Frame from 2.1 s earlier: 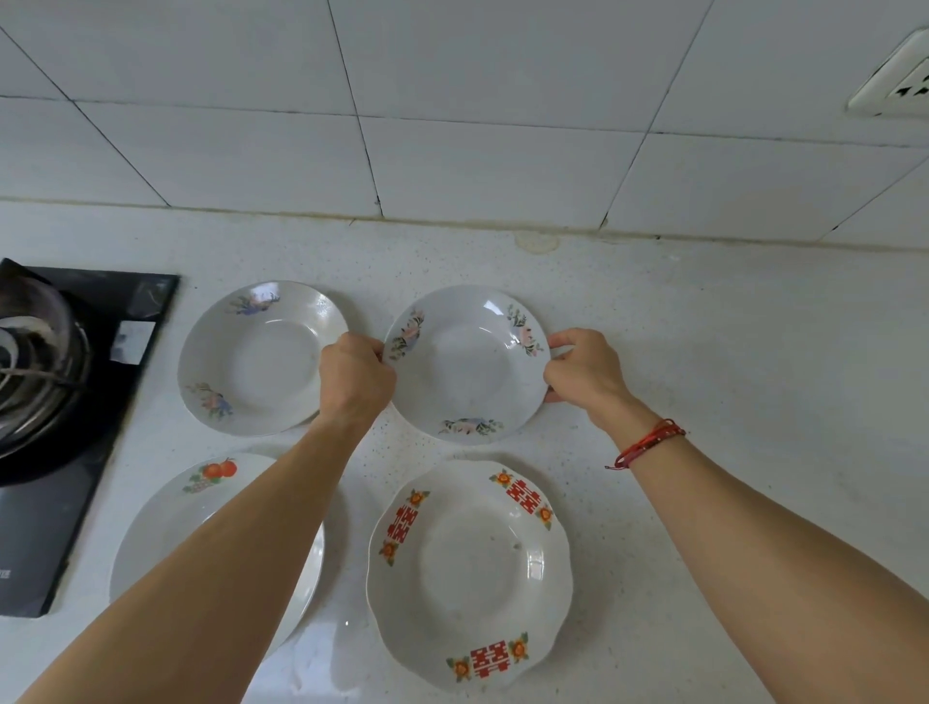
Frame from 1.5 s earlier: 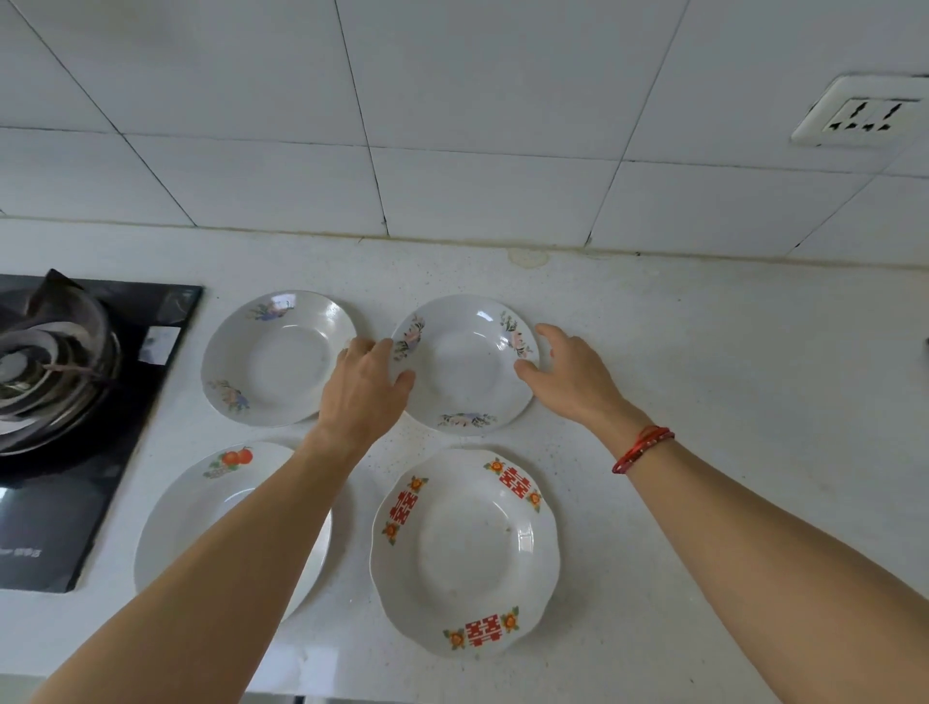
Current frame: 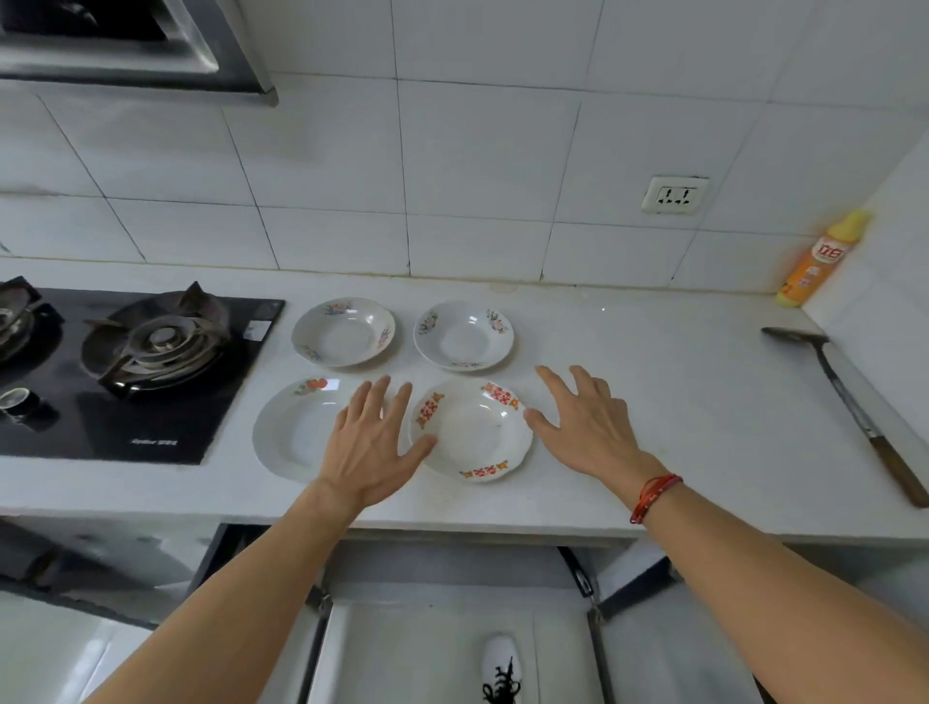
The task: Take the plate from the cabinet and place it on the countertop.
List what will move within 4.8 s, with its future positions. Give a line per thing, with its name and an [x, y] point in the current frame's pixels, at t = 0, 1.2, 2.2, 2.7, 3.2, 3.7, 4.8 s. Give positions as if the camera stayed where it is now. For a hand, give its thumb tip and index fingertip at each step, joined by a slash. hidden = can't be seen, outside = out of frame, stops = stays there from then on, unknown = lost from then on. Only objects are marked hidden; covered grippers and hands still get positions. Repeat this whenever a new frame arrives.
small white plate with pink flowers: hidden [565, 526] [565, 526] [563, 519] [560, 524] [566, 564] outside
scalloped plate with blue flowers: hidden hidden [554, 509] [553, 502] [553, 504] [553, 548] [603, 695]
left hand: [433, 433]/[404, 381] [535, 660]/[502, 583] [530, 499]/[512, 499] [526, 487]/[525, 487] [523, 490]/[522, 490] [515, 531]/[520, 533] [522, 666]/[535, 650]
right hand: [529, 406]/[544, 363] [628, 648]/[651, 591] [584, 518]/[592, 506] [584, 493]/[584, 498] [583, 501]/[585, 498] [587, 545]/[589, 544] [684, 692]/[665, 688]

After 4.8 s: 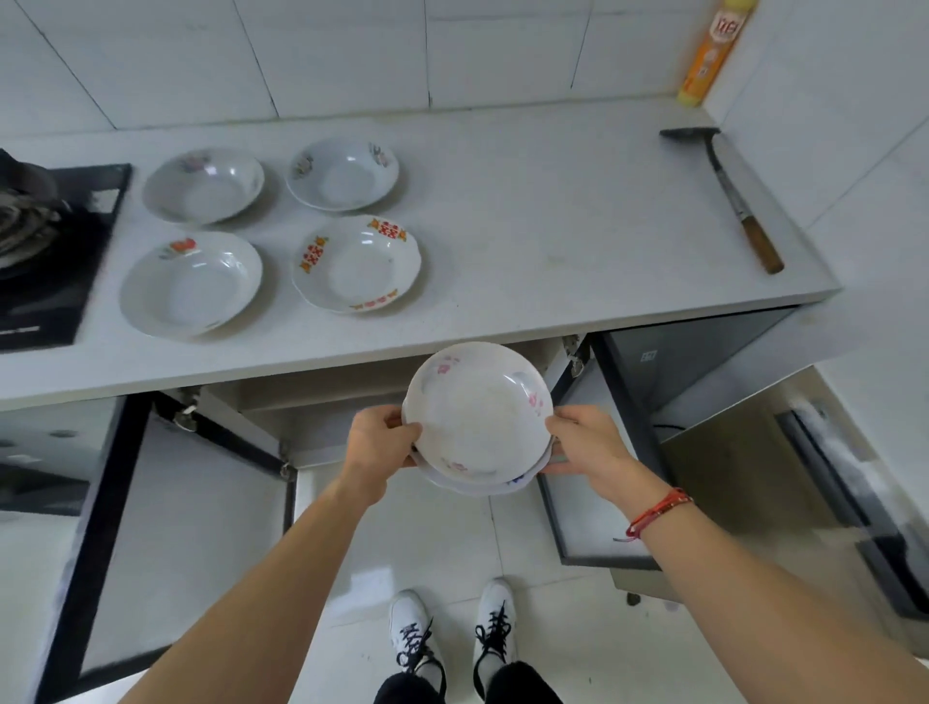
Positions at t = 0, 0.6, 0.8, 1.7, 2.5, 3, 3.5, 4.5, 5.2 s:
small white plate with pink flowers: [478, 412] [493, 368] [508, 340] [503, 214] [500, 221] [501, 220] [501, 220] [481, 149] [476, 155]
scalloped plate with blue flowers: [480, 441] [492, 398] [504, 375] [506, 257] [503, 255] stops
left hand: [411, 436]/[424, 423] [417, 401]/[434, 387] [431, 373]/[444, 360] [448, 252]/[457, 246] [450, 251]/[455, 253] [439, 228]/[446, 231] [440, 240]/[451, 243] [419, 163]/[434, 165] [422, 162]/[430, 170]
right hand: [550, 427]/[536, 429] [567, 374]/[556, 388] [581, 349]/[566, 362] [572, 247]/[555, 254] [560, 240]/[550, 251] [560, 222]/[562, 231] [561, 225]/[566, 212] [539, 149]/[539, 153] [526, 155]/[516, 159]

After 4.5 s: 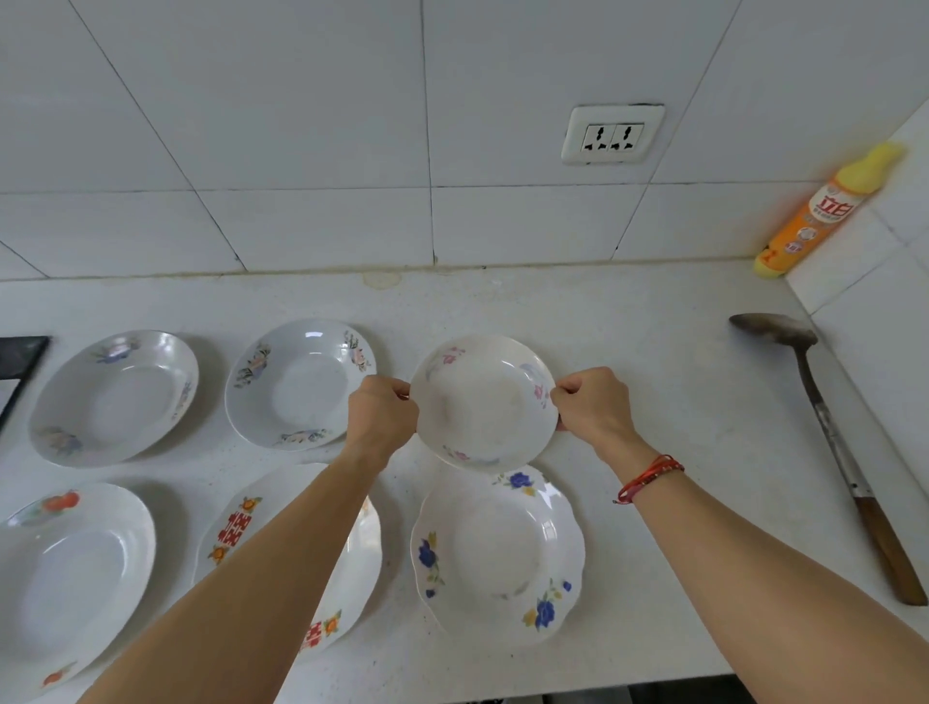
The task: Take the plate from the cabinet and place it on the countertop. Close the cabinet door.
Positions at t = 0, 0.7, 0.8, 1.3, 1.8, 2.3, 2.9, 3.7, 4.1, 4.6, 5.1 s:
small white plate with pink flowers: [483, 402] [481, 375] stops
left hand: [396, 416]/[418, 411] [406, 389]/[418, 394] [406, 389]/[416, 394] [420, 374]/[403, 349] [422, 431]/[381, 369] [392, 473]/[337, 395] [244, 685]/[203, 550] outside outside outside outside
right hand: [566, 403]/[564, 420] [547, 382]/[534, 383] [549, 382]/[535, 383] [527, 378]/[537, 351] [507, 409]/[532, 352] [495, 439]/[508, 372] [431, 572]/[452, 486] outside outside outside outside

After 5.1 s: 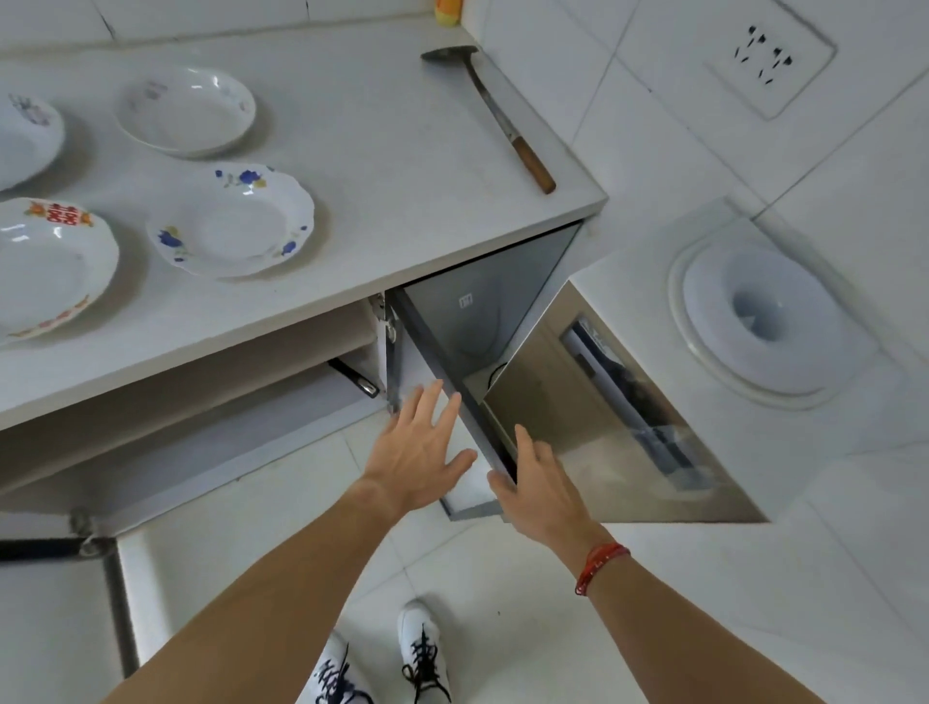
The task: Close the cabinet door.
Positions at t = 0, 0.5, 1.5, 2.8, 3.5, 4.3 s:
gray black-edged cabinet door, right-hinged: [443, 414] [441, 407] [394, 404] [399, 384] [384, 389] [339, 389]
gray black-edged cabinet door, left-hinged: [58, 621] [58, 621] [58, 621] outside outside outside
left hand: [476, 443]/[457, 384] [476, 445]/[483, 407] [318, 466]/[337, 433] outside outside [46, 553]/outside
right hand: [490, 468]/[517, 422] [490, 470]/[495, 445] [290, 515]/[308, 497] [225, 482]/[247, 472] [211, 481]/[240, 473] [198, 475]/[223, 449]

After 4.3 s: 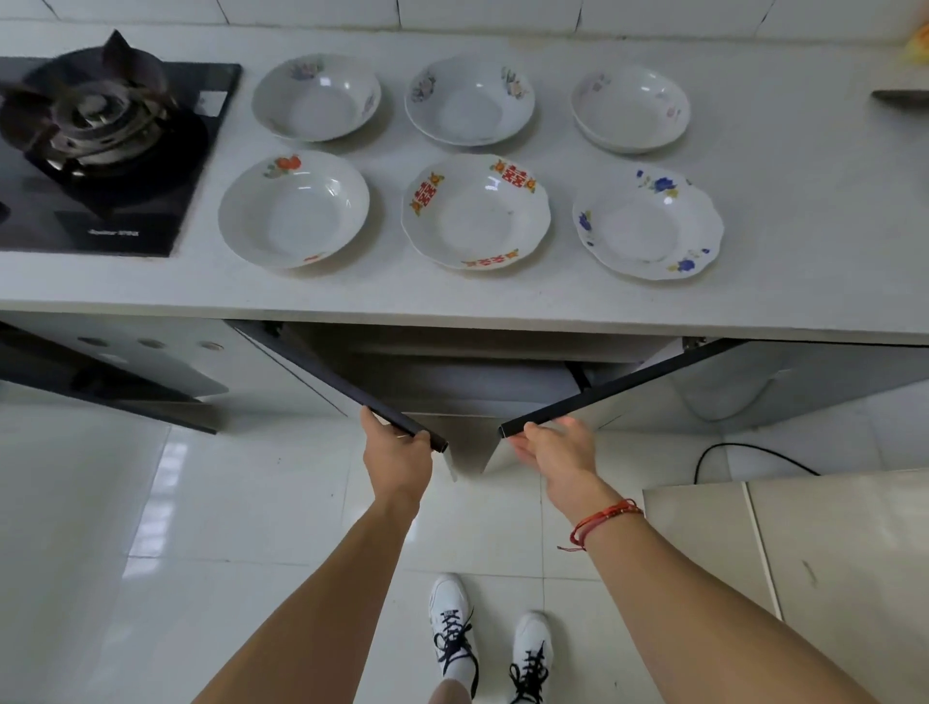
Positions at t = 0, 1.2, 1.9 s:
gray black-edged cabinet door, right-hinged: [617, 402] [588, 367] [593, 369]
gray black-edged cabinet door, left-hinged: [356, 395] [367, 350] [356, 358]
left hand: [421, 434]/[396, 408] [462, 341]/[460, 327] [453, 340]/[453, 341]
right hand: [526, 430]/[543, 417] [502, 340]/[512, 333] [509, 343]/[515, 336]

